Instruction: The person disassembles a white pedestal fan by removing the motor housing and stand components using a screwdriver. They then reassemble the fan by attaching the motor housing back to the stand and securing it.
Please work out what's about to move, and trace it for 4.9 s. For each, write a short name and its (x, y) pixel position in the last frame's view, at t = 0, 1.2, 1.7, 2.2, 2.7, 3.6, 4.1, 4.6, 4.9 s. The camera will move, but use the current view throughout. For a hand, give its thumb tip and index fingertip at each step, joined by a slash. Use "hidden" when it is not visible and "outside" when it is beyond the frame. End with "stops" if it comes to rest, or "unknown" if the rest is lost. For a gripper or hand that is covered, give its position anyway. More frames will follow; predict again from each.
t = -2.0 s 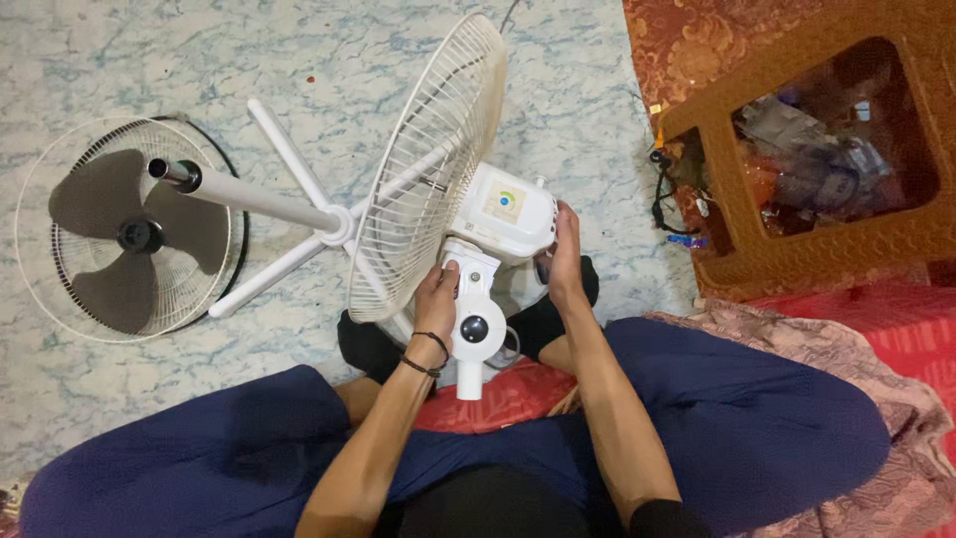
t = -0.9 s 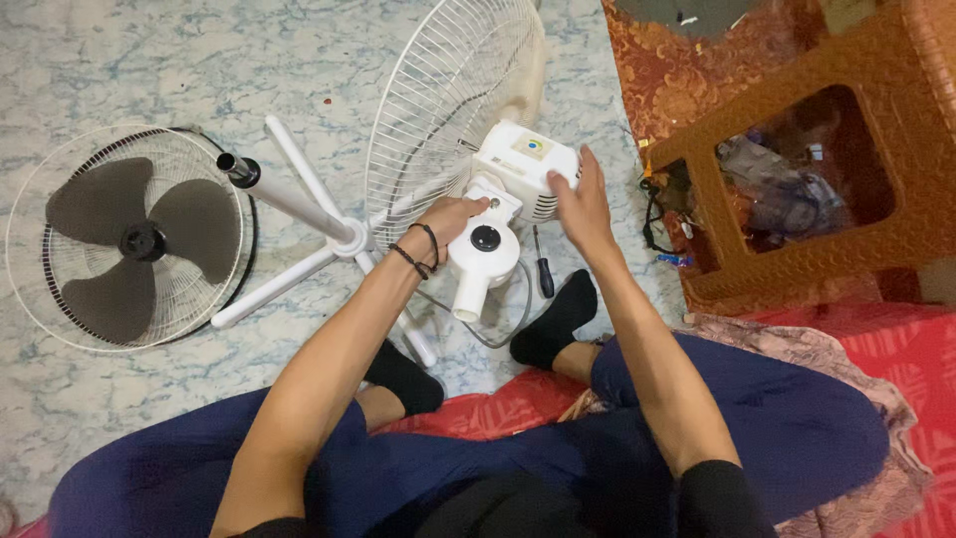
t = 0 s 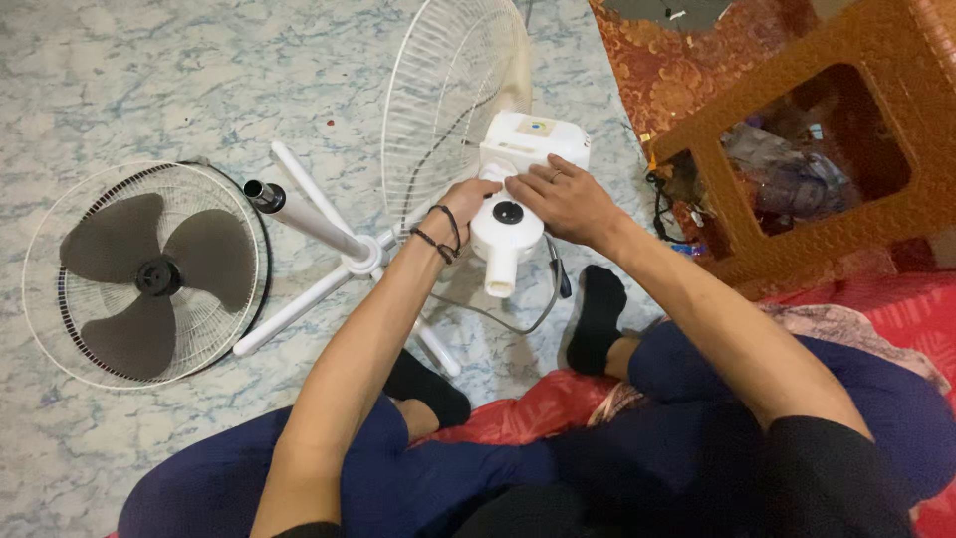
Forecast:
white fan motor head with rear grille: (508, 155) (528, 145) (534, 134) (548, 130) (552, 130) (571, 151) (566, 174) (531, 211) (527, 231)
left hand: (499, 185)/(508, 191) (533, 186)/(497, 156) (514, 158)/(512, 147) (527, 154)/(520, 148) (559, 184)/(542, 147) (618, 148)/(613, 143) (594, 131)/(602, 121) (523, 109)/(547, 109) (499, 102)/(519, 105)
right hand: (532, 206)/(512, 182) (544, 206)/(523, 165) (547, 189)/(533, 159) (559, 196)/(549, 154) (557, 196)/(547, 154) (579, 199)/(597, 183) (575, 200)/(590, 178) (544, 210)/(569, 188) (537, 205)/(567, 187)

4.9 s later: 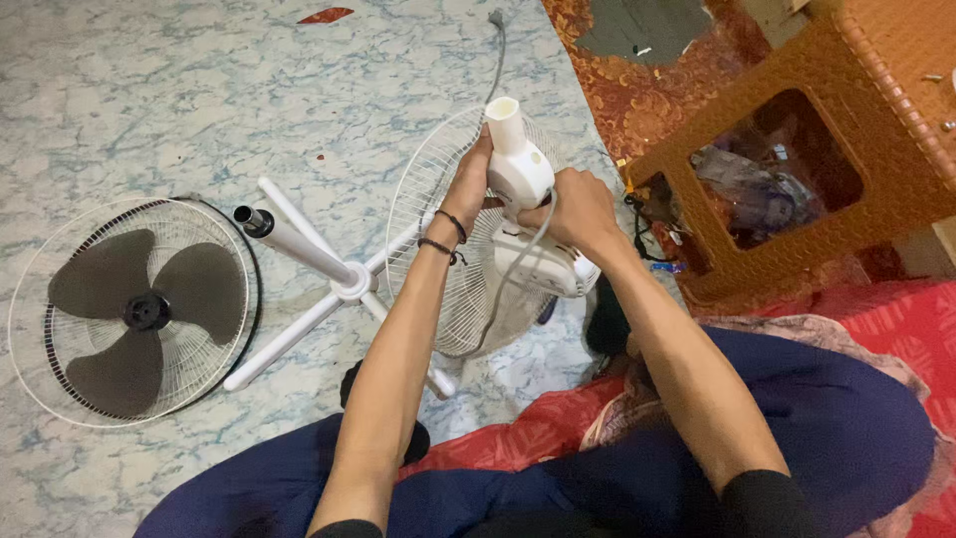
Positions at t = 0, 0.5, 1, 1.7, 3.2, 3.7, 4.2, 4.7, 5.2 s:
white fan motor head with rear grille: (515, 247) (506, 238) (503, 250) (499, 247) (493, 239) stops
small metal nut: (947, 124) hidden hidden hidden hidden hidden (669, 103) (451, 210) (469, 239)
left hand: (482, 129)/(501, 132) (447, 145)/(478, 158) (441, 176)/(468, 187) (429, 177)/(453, 188) (789, 161)/(798, 134) (836, 151)/(847, 129) (640, 114)/(648, 109) (446, 216)/(451, 211) (472, 241)/(469, 240)
right hand: (523, 222)/(550, 204) (492, 208)/(516, 194) (463, 216)/(493, 203) (469, 210)/(487, 210) (871, 112)/(873, 105) (910, 130)/(929, 120) (668, 109)/(674, 101) (474, 199)/(472, 190) (516, 208)/(516, 203)

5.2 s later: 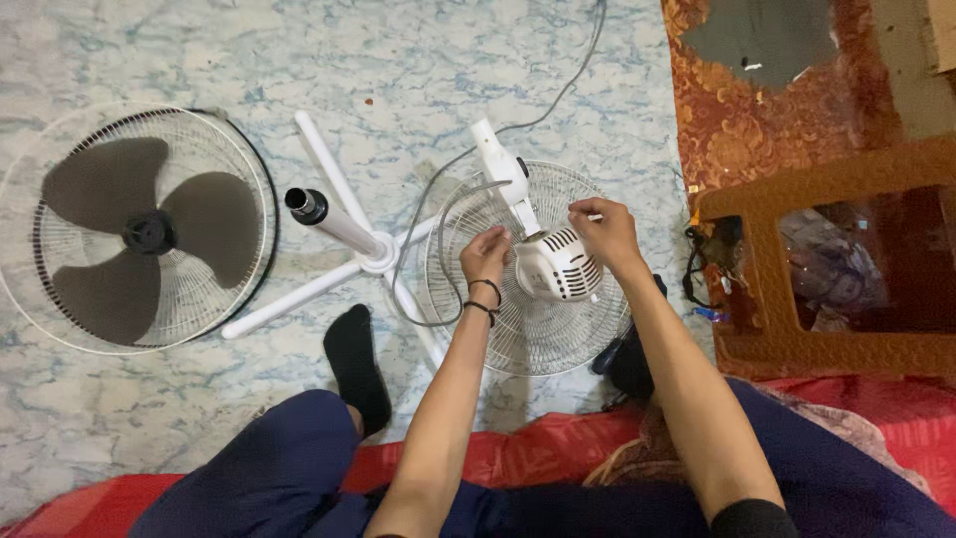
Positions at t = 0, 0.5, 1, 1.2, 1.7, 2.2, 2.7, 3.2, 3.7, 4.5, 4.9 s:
left hand: (508, 234)/(503, 229) (510, 226)/(511, 221) (513, 227)/(512, 219) (508, 230)/(511, 220) (508, 226)/(510, 218) (517, 217)/(517, 213) (520, 220)/(520, 216) (519, 214)/(521, 209) (518, 218)/(513, 209) stops
right hand: (574, 216)/(573, 208) (539, 216)/(536, 211) (542, 212)/(538, 210) (545, 211)/(541, 209) (540, 207)/(543, 200) (536, 216)/(539, 202) stops

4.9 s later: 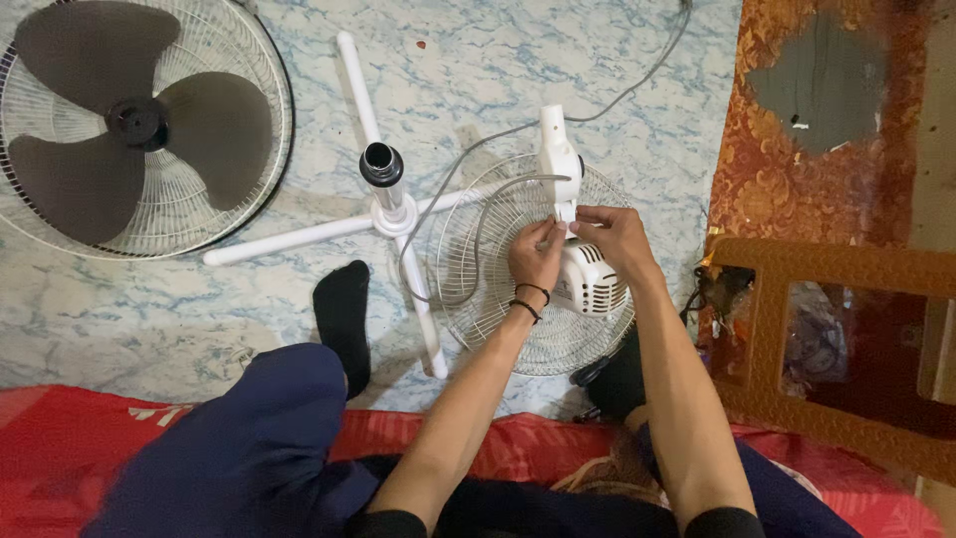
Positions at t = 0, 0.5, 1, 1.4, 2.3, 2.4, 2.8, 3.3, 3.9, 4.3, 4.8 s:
black-handled screwdriver: (590, 371) (590, 371) (590, 371) (583, 391) (670, 251) (665, 244) (653, 214) (644, 215) (642, 201) stops
left hand: (564, 226)/(553, 217) (575, 233)/(550, 222) (563, 237)/(550, 225) (566, 243)/(546, 229) (555, 238)/(543, 224) (555, 239)/(539, 225) (551, 245)/(532, 234) (557, 241)/(539, 227) stops
right hand: (577, 227)/(578, 215) (601, 226)/(590, 215) (630, 355)/(625, 362) (594, 364)/(597, 374) (654, 254)/(659, 239) (652, 249)/(651, 236) (644, 223)/(640, 216) (641, 223)/(638, 214) (646, 193)/(648, 194) (658, 189)/(659, 188) (658, 185)/(656, 187)

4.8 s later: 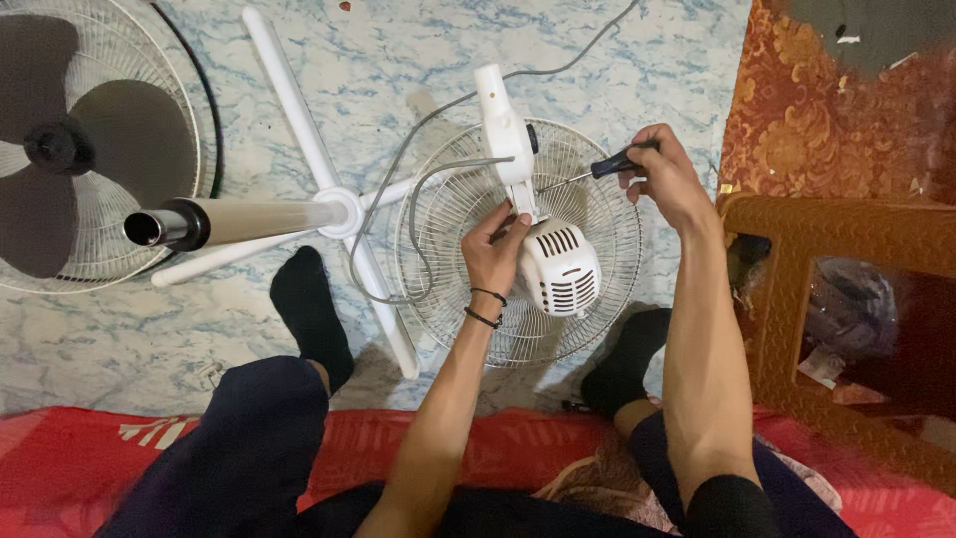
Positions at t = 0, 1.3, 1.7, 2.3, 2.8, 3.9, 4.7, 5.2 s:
right hand: (634, 143)/(634, 145) (630, 152)/(632, 162) (630, 145)/(634, 179) (629, 152)/(644, 188) (631, 155)/(634, 155) (628, 155)/(632, 147) (625, 150)/(628, 161) (623, 155)/(627, 159)

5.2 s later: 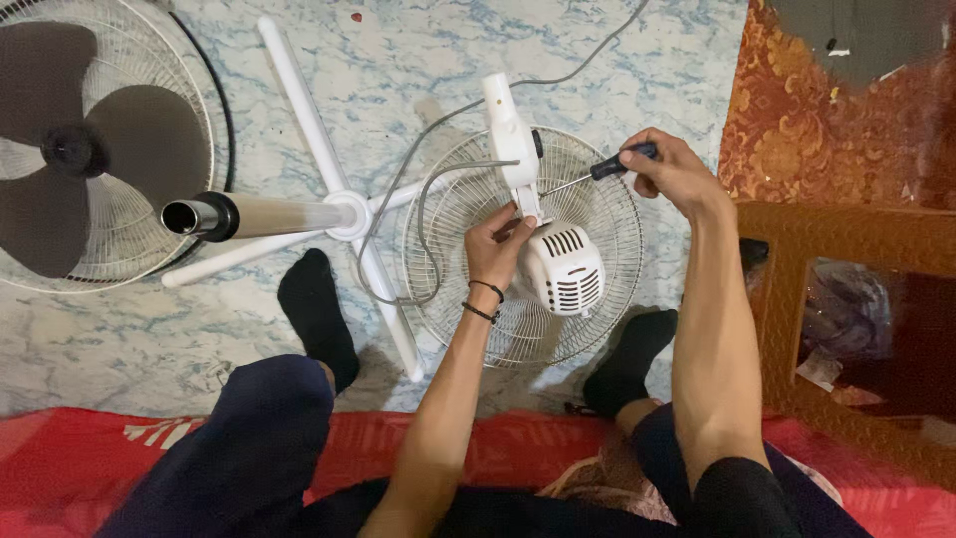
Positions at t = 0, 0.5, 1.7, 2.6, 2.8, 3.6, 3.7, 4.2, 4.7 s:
left hand: (532, 220)/(513, 203) (533, 221)/(515, 204) (532, 222)/(515, 201) (533, 222)/(512, 201) (534, 223)/(512, 203) (508, 210)/(511, 206) stops
right hand: (621, 153)/(625, 158) (626, 140)/(626, 143) (620, 155)/(625, 143) (619, 154)/(625, 172) (621, 153)/(626, 161) (619, 173)/(617, 161) (621, 174)/(620, 165) (620, 165)/(620, 172) (609, 167)/(610, 172)

